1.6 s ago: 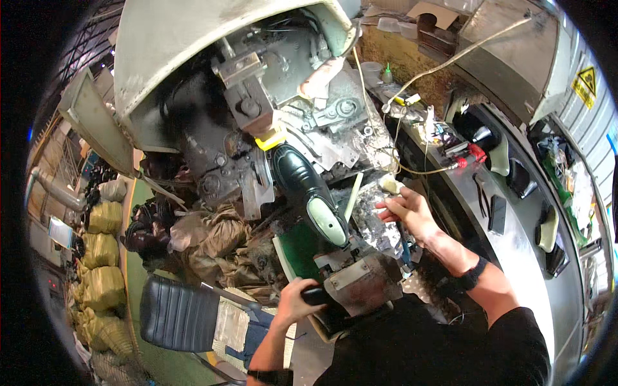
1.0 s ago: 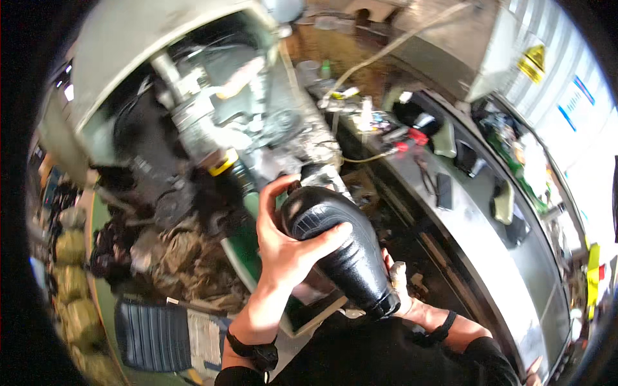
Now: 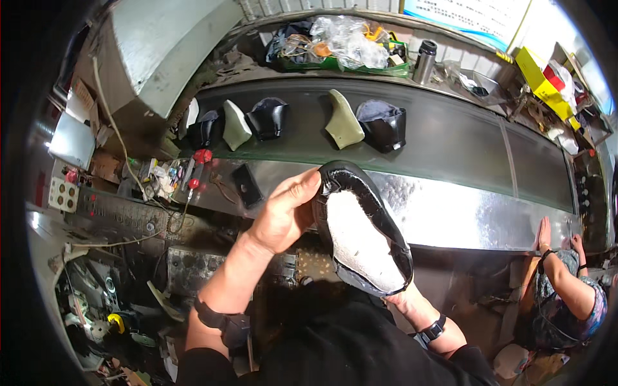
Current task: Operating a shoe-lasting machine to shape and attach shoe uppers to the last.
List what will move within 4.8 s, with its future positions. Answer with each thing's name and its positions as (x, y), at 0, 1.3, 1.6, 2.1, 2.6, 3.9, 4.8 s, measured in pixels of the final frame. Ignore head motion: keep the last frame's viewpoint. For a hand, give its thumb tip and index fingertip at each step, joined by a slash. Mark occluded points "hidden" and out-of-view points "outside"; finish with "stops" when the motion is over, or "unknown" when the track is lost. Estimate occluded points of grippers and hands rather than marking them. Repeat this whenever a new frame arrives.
black leather boot on a last: (363, 230) (428, 233) (507, 210) (519, 199) (519, 199) hidden hidden
black leather boot on a last: (141, 330) hidden hidden hidden (190, 220) (506, 175) (506, 175)
black leather boot upper: (382, 125) (382, 125) (382, 125) (382, 125) (382, 125) (382, 125) (416, 266)
pale green shoe last: (343, 122) (343, 122) (343, 122) (343, 122) (343, 122) (343, 122) (356, 125)
left hand: (305, 171)/(338, 167) (314, 213)/(307, 186) (148, 264)/(136, 253) (143, 275)/(135, 273) (159, 252)/(169, 236) (228, 259)/(224, 250) (376, 128)/(347, 109)
right hand: (402, 235)/(369, 231) (466, 265)/(458, 255) (519, 244)/(509, 243) (434, 201)/(445, 194) (249, 217)/(254, 165) (445, 163)/(468, 165) (412, 304)/(420, 300)

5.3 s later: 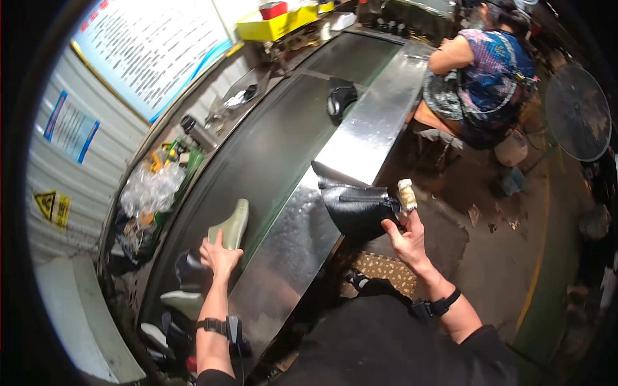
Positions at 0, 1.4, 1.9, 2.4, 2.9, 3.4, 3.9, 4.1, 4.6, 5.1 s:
black leather boot upper: (355, 206) (275, 274) (291, 277) (290, 281) (283, 341) outside outside outside outside outside
pale green shoe last: (230, 230) (305, 288) (319, 290) (320, 290) (326, 352) outside outside outside outside outside
left hand: (237, 254)/(219, 231) (250, 256)/(252, 261) (277, 258)/(263, 267) (263, 267)/(264, 275) (240, 334)/(241, 339) outside outside outside outside outside
right hand: (386, 222)/(398, 199) (328, 297)/(321, 247) (343, 296)/(325, 263) (344, 295)/(322, 270) (284, 312)/(275, 295) outside outside outside outside outside

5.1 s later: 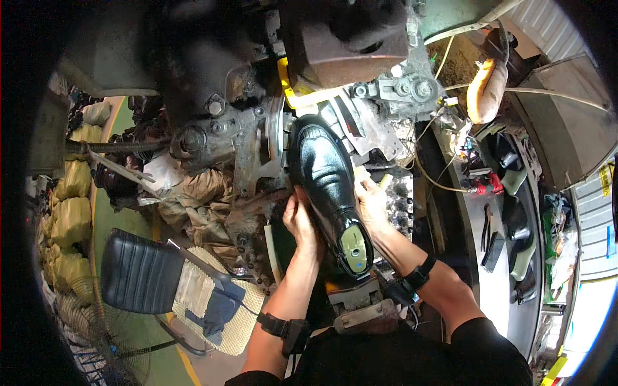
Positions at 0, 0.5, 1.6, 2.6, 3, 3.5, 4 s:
black leather boot upper: (325, 181) (324, 184) (297, 165) hidden hidden hidden hidden
pale green shoe last: (354, 249) (349, 253) (291, 210) hidden hidden hidden hidden
black leather boot upper: (523, 289) (523, 289) (523, 289) (526, 289) (526, 312) (496, 379) (487, 377)
left hand: (293, 189)/(306, 189) (289, 188)/(302, 187) (216, 234)/(231, 244) (472, 306)/(453, 311) (499, 288)/(485, 295) (517, 269)/(512, 247) (506, 281)/(518, 259)
right hand: (353, 178)/(348, 173) (355, 180)/(349, 173) (447, 304)/(455, 293) (518, 300)/(511, 310) (519, 323)/(518, 324) outside outside

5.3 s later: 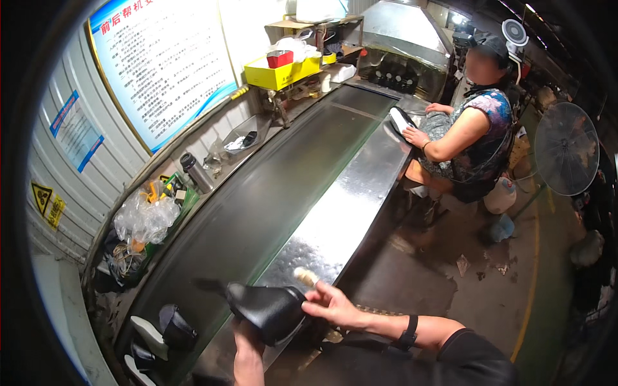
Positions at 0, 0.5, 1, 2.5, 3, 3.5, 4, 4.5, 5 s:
black leather boot upper: (265, 309) (263, 313) (239, 297) (264, 304) (273, 311) (280, 309) (269, 337) outside hidden
pale green shoe last: (241, 323) (236, 305) (293, 300) (308, 314) (317, 322) (328, 324) (317, 346) outside outside
left hand: (249, 307)/(251, 300) (262, 324)/(265, 317) (252, 306)/(256, 305) (238, 295)/(240, 298) (245, 305)/(248, 304) (270, 296)/(253, 304) (235, 324)/(233, 331) outside unknown
right hand: (306, 305)/(300, 282) (313, 329)/(294, 307) (321, 292)/(314, 272) (309, 334)/(315, 282) (326, 332)/(312, 297) (326, 328)/(311, 310) (293, 319)/(284, 298) outside unknown

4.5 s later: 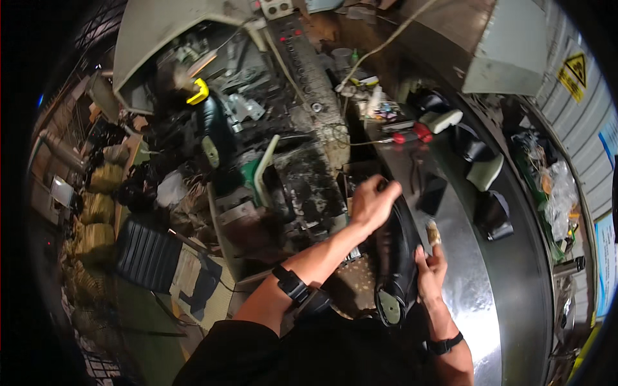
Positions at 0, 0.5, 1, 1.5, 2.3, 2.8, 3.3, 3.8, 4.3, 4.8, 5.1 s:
black leather boot upper: (214, 125) (200, 125) hidden hidden hidden hidden hidden hidden hidden hidden hidden
black leather boot upper: (396, 249) (255, 170) (228, 156) (222, 141) (234, 142) (238, 146) (231, 144) (226, 139) (232, 143) (233, 145) (228, 142)
pale green shoe last: (389, 307) (260, 217) (228, 183) (224, 161) (239, 171) (242, 174) (232, 169) (226, 163) (231, 171) (233, 175) (229, 168)
left hand: (396, 187)/(389, 186) (220, 137)/(195, 132) (215, 179)/(224, 176) (215, 151)/(225, 153) (224, 156)/(233, 161) (225, 160)/(233, 162) (221, 156)/(229, 156) (218, 152)/(227, 155) (223, 156)/(230, 163) (224, 159)/(231, 165) (218, 154)/(234, 157)
right hand: (416, 248)/(426, 233) (292, 168)/(293, 162) (259, 156)/(258, 153) (252, 143)/(253, 143) (263, 150)/(266, 148) (265, 153)/(266, 144) (259, 143)/(261, 140) (252, 143)/(259, 141) (256, 148)/(261, 143) (254, 146)/(267, 144) (255, 145)/(251, 149)

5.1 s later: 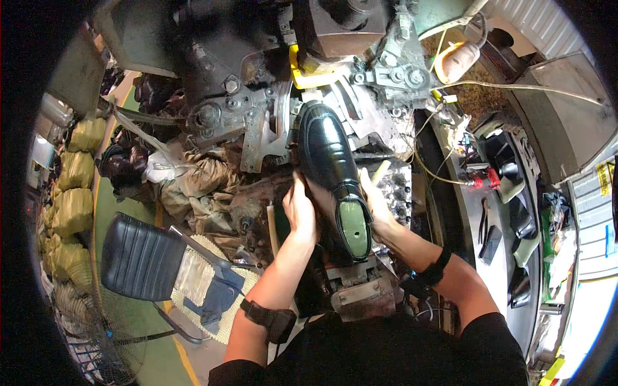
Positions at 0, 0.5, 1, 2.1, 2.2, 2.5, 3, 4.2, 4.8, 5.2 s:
black leather boot upper: hidden hidden hidden hidden hidden (316, 251) (272, 282) (494, 383) stops
black leather boot upper: (519, 288) (519, 288) (519, 288) (519, 288) (519, 288) (519, 288) (519, 288) (519, 288) (549, 318) (486, 353)
left hand: (295, 171)/(314, 176) (304, 179)/(328, 173) (302, 183)/(306, 173) (293, 216)/(294, 214) (300, 225)/(298, 220) (320, 262)/(316, 244) (187, 263)/(209, 239) (460, 265)/(454, 260) (487, 274)/(489, 263) (509, 277)/(513, 267)
right hand: (361, 173)/(344, 171) (355, 174)/(335, 174) (354, 180)/(338, 178) (405, 243)/(411, 236) (411, 244)/(415, 237) (427, 237)/(429, 233) (378, 327)/(403, 290) (504, 331)/(499, 328) (514, 319)/(511, 326) (475, 377)/(470, 373)

